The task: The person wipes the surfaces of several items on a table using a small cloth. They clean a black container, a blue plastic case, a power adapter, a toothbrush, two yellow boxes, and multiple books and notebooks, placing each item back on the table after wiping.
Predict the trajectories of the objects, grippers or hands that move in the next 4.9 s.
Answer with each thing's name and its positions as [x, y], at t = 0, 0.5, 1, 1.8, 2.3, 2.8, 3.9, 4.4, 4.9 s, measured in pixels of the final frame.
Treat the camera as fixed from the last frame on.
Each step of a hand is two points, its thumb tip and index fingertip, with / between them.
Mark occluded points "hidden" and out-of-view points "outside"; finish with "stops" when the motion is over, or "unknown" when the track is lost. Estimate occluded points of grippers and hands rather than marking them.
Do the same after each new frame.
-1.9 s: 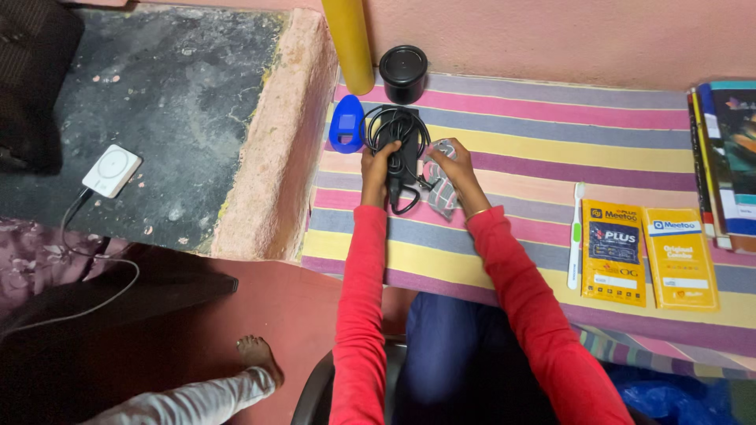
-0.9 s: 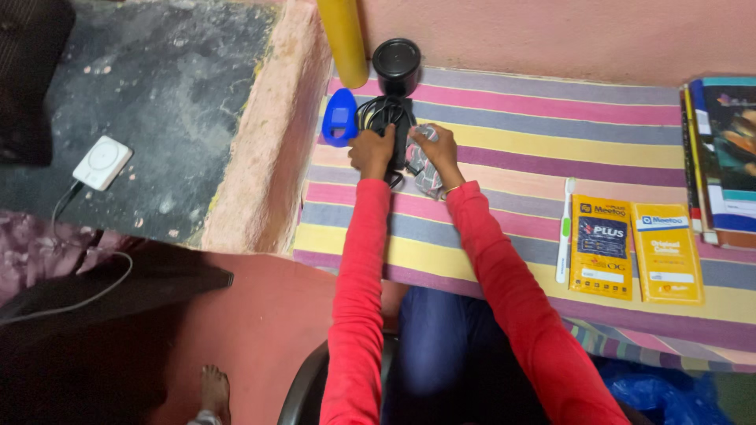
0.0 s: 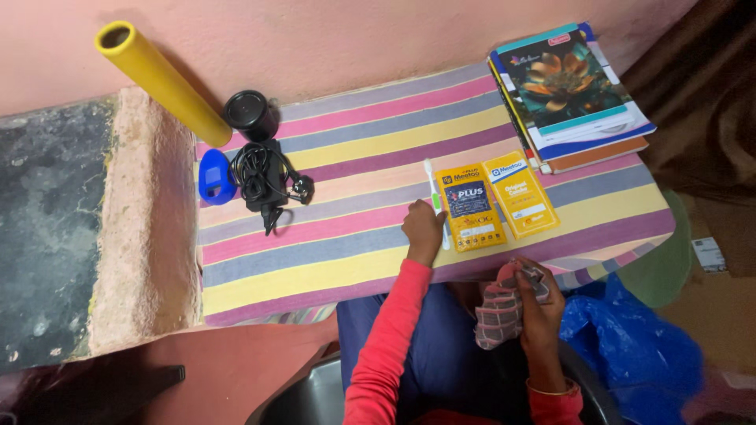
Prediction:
grey and pink checked cloth: [503, 307] [463, 235] [440, 248] [426, 287] [467, 221] [441, 266] [396, 314] [403, 314] [468, 299]
white and green toothbrush: [437, 204] [450, 190] [406, 207] [387, 235] [385, 233] [340, 245] [207, 217] [215, 219] [218, 247]
left hand: [446, 214]/[425, 210] [436, 242]/[445, 224] [400, 220]/[397, 202] [382, 208]/[383, 211] [381, 219]/[375, 213] [331, 221]/[325, 218] [214, 221]/[211, 220] [221, 223]/[215, 227] [326, 192]/[329, 189]
right hand: [520, 276]/[519, 263] [471, 225]/[481, 187] [432, 221]/[433, 190] [411, 273]/[407, 245] [458, 233]/[477, 196] [423, 276]/[423, 259] [383, 312]/[380, 285] [388, 312]/[392, 281] [468, 285]/[468, 259]

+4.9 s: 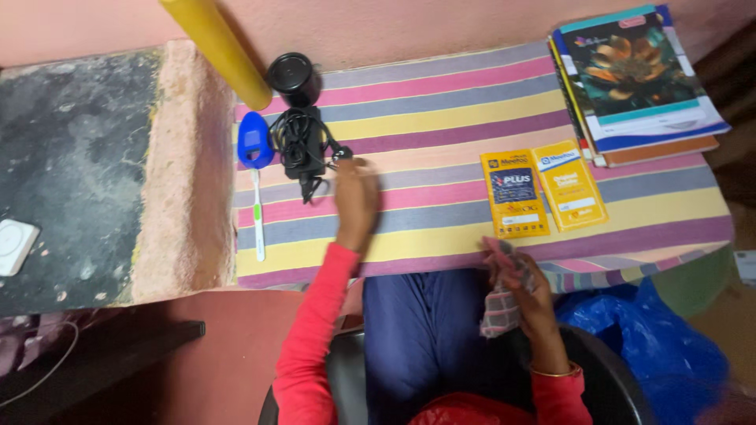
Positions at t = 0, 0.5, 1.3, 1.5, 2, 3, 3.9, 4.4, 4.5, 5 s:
grey and pink checked cloth: [502, 292] [552, 290] [519, 197] [611, 180] [531, 186] [448, 223] [443, 242] [466, 244] [504, 228] [439, 277]
yellow and navy Plus box: [514, 195] [508, 192] [470, 218] [462, 210] [460, 230] [468, 222] [418, 235] [367, 230] [382, 240] [359, 251]
left hand: [364, 168]/[367, 166] [487, 174]/[476, 147] [435, 233]/[446, 205] [421, 233]/[428, 202] [413, 239]/[429, 217] [406, 236]/[422, 214] [393, 282]/[416, 208] [323, 242]/[372, 187] [353, 239]/[390, 195] [331, 249]/[371, 199]
right hand: [505, 277]/[506, 251] [562, 272]/[559, 254] [531, 169]/[542, 151] [653, 164]/[659, 152] [537, 157]/[548, 153] [438, 234]/[445, 220] [436, 220]/[439, 204] [455, 248]/[454, 233] [503, 227]/[513, 210] [434, 284]/[424, 269]

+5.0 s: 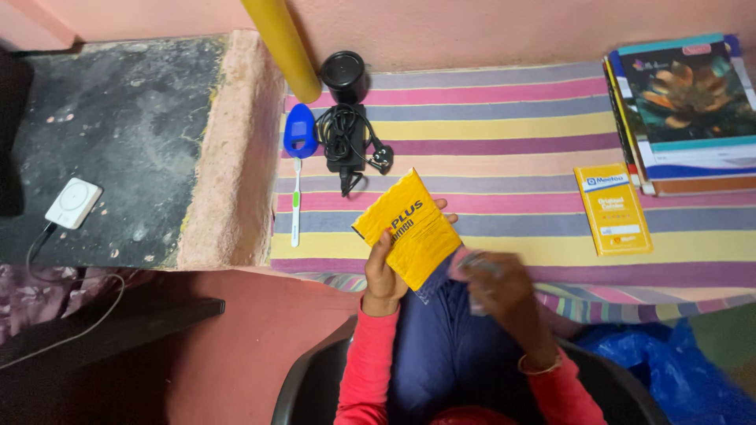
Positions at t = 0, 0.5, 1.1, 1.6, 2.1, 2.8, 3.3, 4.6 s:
grey and pink checked cloth: [475, 276] [439, 260] [409, 298] [387, 274] [423, 275] [442, 288] [443, 286] [599, 300]
yellow and navy Plus box: [410, 234] [401, 247] [365, 232] [336, 234] [334, 214] [319, 206] stops
left hand: [381, 230]/[421, 192] [379, 242]/[412, 217] [400, 243]/[324, 214] [358, 230]/[312, 220] [358, 214]/[318, 195] [342, 205]/[305, 189] [345, 206]/[308, 188] [608, 198]/[575, 151]
right hand: [469, 283]/[461, 266] [436, 274]/[429, 256] [390, 285]/[396, 266] [364, 261]/[373, 243] [403, 259]/[409, 240] [423, 271]/[429, 251] [425, 269]/[429, 250] [615, 304]/[619, 288]

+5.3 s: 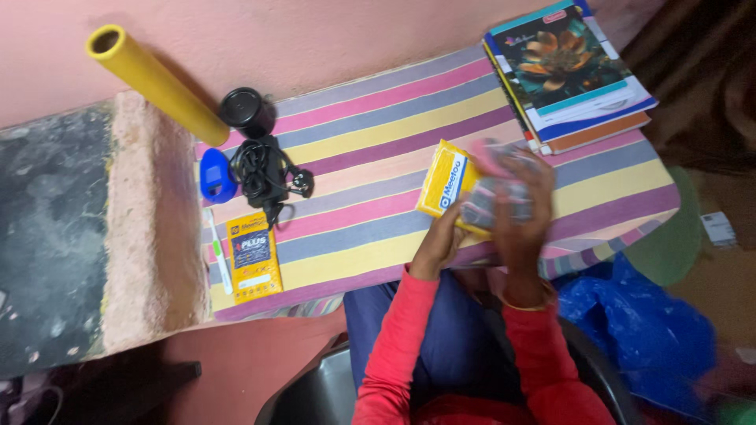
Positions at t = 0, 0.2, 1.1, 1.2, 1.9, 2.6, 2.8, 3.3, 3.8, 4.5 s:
grey and pink checked cloth: [496, 187] [442, 212] [423, 234] [393, 233] [406, 258] [410, 265] [365, 273] [391, 263] [417, 250] [382, 269]
yellow and white Meetoo box: [463, 191] [418, 213] [328, 273] [340, 266] [364, 266] [353, 267] [381, 263] [368, 265] [353, 294] [337, 266]
left hand: [462, 201]/[477, 190] [372, 221]/[403, 181] [298, 276]/[324, 226] [323, 270]/[343, 226] [382, 258]/[372, 245] [334, 287]/[342, 226] [333, 284]/[363, 234] [343, 285]/[359, 236] [313, 297]/[337, 267] [324, 307]/[299, 290]
right hand: [498, 187]/[505, 162] [431, 229]/[434, 212] [420, 241]/[419, 223] [396, 239]/[394, 221] [408, 277]/[394, 244] [393, 260]/[394, 246] [360, 288]/[357, 268] [382, 265]/[384, 252] [420, 251]/[403, 242] [365, 263]/[371, 244]

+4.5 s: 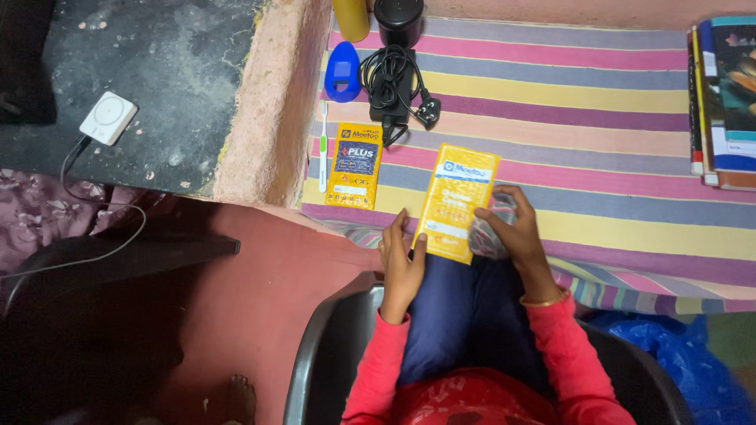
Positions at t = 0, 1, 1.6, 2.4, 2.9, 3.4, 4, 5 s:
grey and pink checked cloth: [494, 224] [428, 194] [531, 217] [576, 221] [578, 226] [580, 232] [688, 154] [546, 245]
yellow and white Meetoo box: [456, 203] [402, 180] [403, 172] stops
teal notebook with flower cover: [736, 77] [736, 77] [736, 77] [736, 77] outside [716, 87] [658, 194] [551, 190]
left hand: [423, 237]/[403, 211] [428, 238]/[413, 211] [426, 229]/[412, 203] [616, 151]/[613, 147] [726, 106]/[693, 85] [622, 93]/[632, 86] [507, 189]/[531, 180] [426, 220]/[480, 196]
right hand: [479, 212]/[491, 196] [420, 180]/[432, 156] [527, 205]/[539, 189] [580, 212]/[585, 203] [587, 225]/[584, 211] [588, 224]/[596, 214] [713, 156]/outside [521, 247]/[543, 219]

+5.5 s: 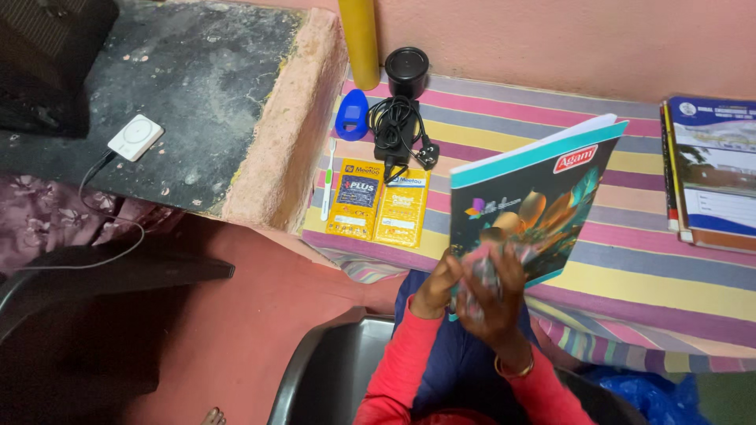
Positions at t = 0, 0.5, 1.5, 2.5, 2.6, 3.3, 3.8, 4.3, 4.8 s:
grey and pink checked cloth: [486, 274] [507, 247] [620, 230] [621, 306] [570, 287] [522, 263] [540, 241] [621, 231] [594, 276]
teal notebook with flower cover: [528, 213] [539, 235] [529, 257] [587, 201] [557, 213] [545, 238] [548, 244] [522, 246] [526, 235]
left hand: [454, 261]/[479, 247] [463, 286]/[494, 263] [456, 293]/[487, 263] [537, 272]/[506, 196] [556, 310]/[559, 249] [453, 271]/[499, 249] [455, 272]/[501, 242] [437, 263]/[483, 234] [438, 243]/[481, 221]
right hand: [462, 285]/[467, 265] [480, 259]/[497, 229] [593, 238]/[622, 215] [593, 277]/[615, 258] [549, 283]/[561, 260] [480, 294]/[501, 256] [501, 260]/[531, 228] [580, 243]/[616, 215] [542, 293]/[565, 270]

